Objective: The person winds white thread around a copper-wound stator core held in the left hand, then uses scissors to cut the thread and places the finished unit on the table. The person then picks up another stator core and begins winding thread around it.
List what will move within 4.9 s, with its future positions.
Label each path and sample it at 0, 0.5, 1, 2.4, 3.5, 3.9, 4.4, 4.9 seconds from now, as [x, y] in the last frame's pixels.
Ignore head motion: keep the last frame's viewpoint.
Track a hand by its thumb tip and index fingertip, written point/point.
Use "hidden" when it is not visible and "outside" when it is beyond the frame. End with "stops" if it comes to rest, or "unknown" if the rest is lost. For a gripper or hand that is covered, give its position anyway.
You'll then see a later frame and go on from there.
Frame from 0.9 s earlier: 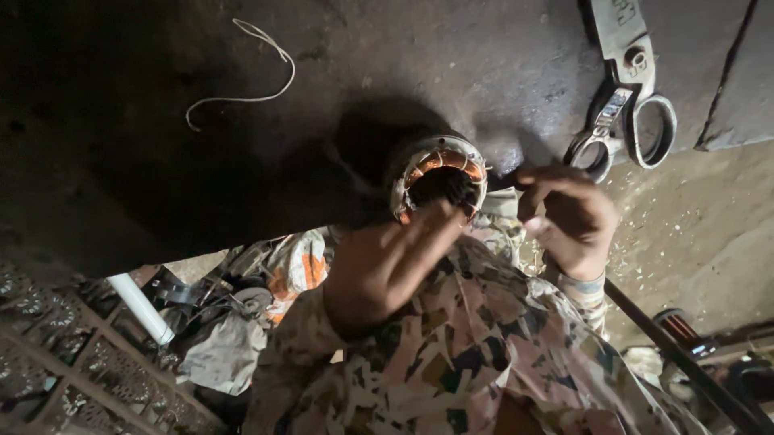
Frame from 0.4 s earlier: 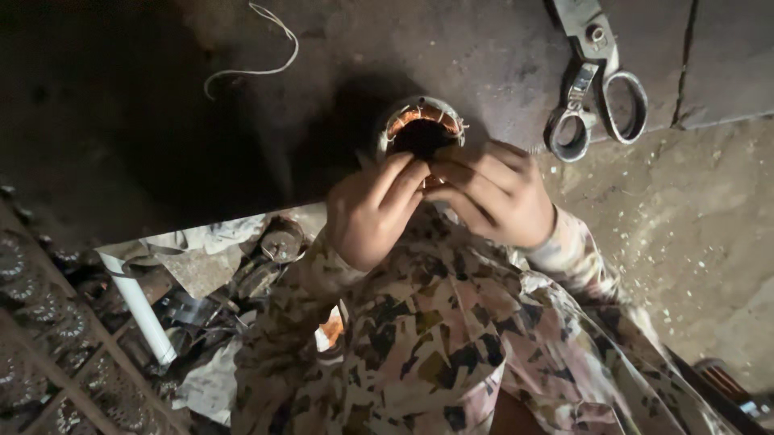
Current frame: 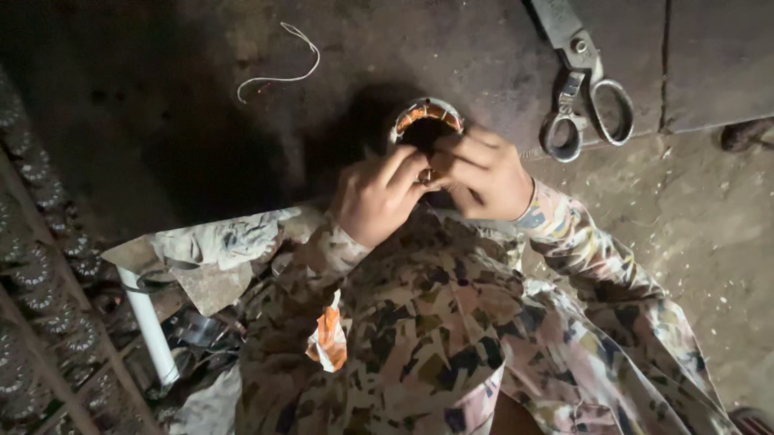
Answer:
copper-wound stator core: [426, 140] [446, 141] [422, 133] [432, 135] [384, 112] [117, 71] [168, 35] [168, 35]
left hand: [431, 178]/[424, 159] [417, 176]/[417, 140] [384, 155]/[401, 163] [430, 114]/[433, 91] [382, 148]/[384, 124] [199, 96]/[152, 57] [161, 113]/[81, 102] [168, 84]/[98, 72]
right hand: [444, 175]/[437, 160] [483, 174]/[511, 116] [452, 129]/[452, 96] [454, 122]/[460, 96] [564, 151]/[566, 150] [669, 112]/[670, 106] outside outside

